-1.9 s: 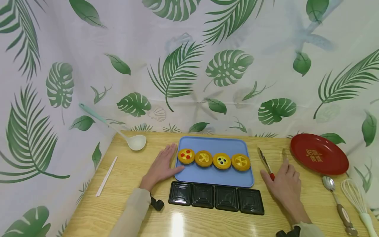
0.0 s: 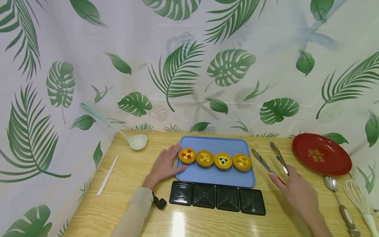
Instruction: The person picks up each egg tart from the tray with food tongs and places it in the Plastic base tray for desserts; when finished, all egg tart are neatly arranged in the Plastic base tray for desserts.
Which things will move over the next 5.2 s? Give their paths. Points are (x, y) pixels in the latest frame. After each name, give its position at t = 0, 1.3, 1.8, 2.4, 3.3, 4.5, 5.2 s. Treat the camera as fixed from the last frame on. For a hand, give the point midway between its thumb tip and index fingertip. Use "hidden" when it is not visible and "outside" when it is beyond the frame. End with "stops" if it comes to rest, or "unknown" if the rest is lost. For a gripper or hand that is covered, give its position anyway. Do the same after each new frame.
metal food tongs with red handles: (277, 169) (259, 177) (259, 177) (262, 173) (243, 176) (201, 197) (202, 198)
egg tart with yellow fruit wedges: (242, 162) (242, 162) (242, 162) (245, 158) (223, 162) (180, 190) (181, 191)
right hand: (276, 169) (260, 174) (261, 174) (263, 172) (246, 173) (207, 192) (208, 194)

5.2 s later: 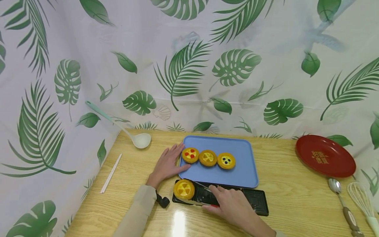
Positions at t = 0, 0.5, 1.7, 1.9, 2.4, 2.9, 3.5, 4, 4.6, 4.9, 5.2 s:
metal food tongs with red handles: (205, 197) (206, 195) (228, 178) (236, 175) (245, 172) (243, 172) (244, 172) (244, 172) stops
right hand: (211, 194) (210, 191) (231, 176) (238, 173) (247, 168) stops

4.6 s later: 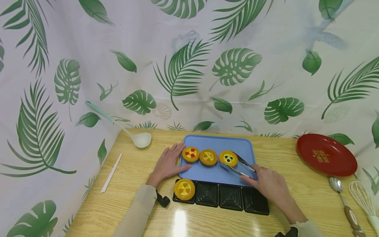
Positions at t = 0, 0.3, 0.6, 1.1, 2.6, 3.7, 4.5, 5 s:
metal food tongs with red handles: (247, 171) (248, 171) (247, 172) (240, 183) (230, 200) (235, 184) (230, 168) (227, 168)
egg tart with blueberries: (229, 159) (229, 157) (228, 159) (218, 173) (208, 191) stops
right hand: (247, 168) (248, 167) (248, 170) (241, 180) (232, 195) (237, 181) (232, 166) (230, 165)

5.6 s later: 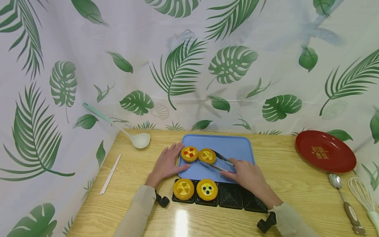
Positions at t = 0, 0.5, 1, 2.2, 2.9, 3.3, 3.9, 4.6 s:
metal food tongs with red handles: (224, 167) (226, 165) (229, 165) (242, 173) (255, 192) (257, 203) (255, 205) (255, 197)
darker egg tart with yellow fruit pieces: (207, 156) (208, 156) (211, 156) (221, 162) (231, 179) (232, 192) (229, 192) (229, 192)
right hand: (228, 163) (229, 162) (232, 162) (243, 171) (255, 187) (258, 200) (256, 200) (255, 192)

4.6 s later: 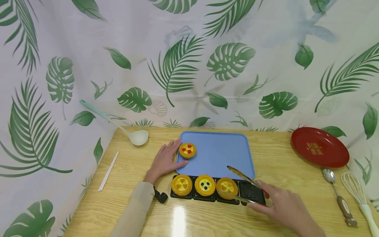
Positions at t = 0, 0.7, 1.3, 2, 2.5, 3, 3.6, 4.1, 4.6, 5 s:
metal food tongs with red handles: (252, 192) (234, 169) (216, 155) (207, 153) (206, 154) (208, 153) (214, 154) (219, 154) (223, 154) (237, 158)
egg tart with red berries: (188, 151) (188, 151) (188, 151) (188, 151) (188, 150) (191, 150) (196, 151) (200, 151) (203, 150) (216, 152)
right hand: (252, 187) (237, 172) (220, 155) (212, 152) (211, 153) (213, 152) (218, 153) (222, 153) (226, 152) (239, 157)

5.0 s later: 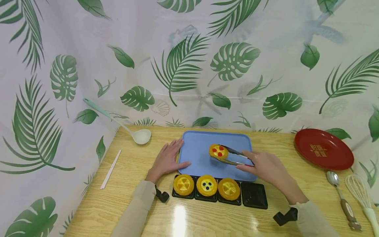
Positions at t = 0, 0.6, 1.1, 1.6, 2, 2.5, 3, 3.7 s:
metal food tongs with red handles: (239, 159) (267, 178) (280, 193) (283, 206) (282, 206) (283, 196) (285, 167) (289, 169)
egg tart with red berries: (219, 152) (244, 166) (255, 179) (257, 193) stops
right hand: (241, 158) (266, 174) (278, 190) (281, 203) (278, 202) (281, 195) (283, 172) (286, 169)

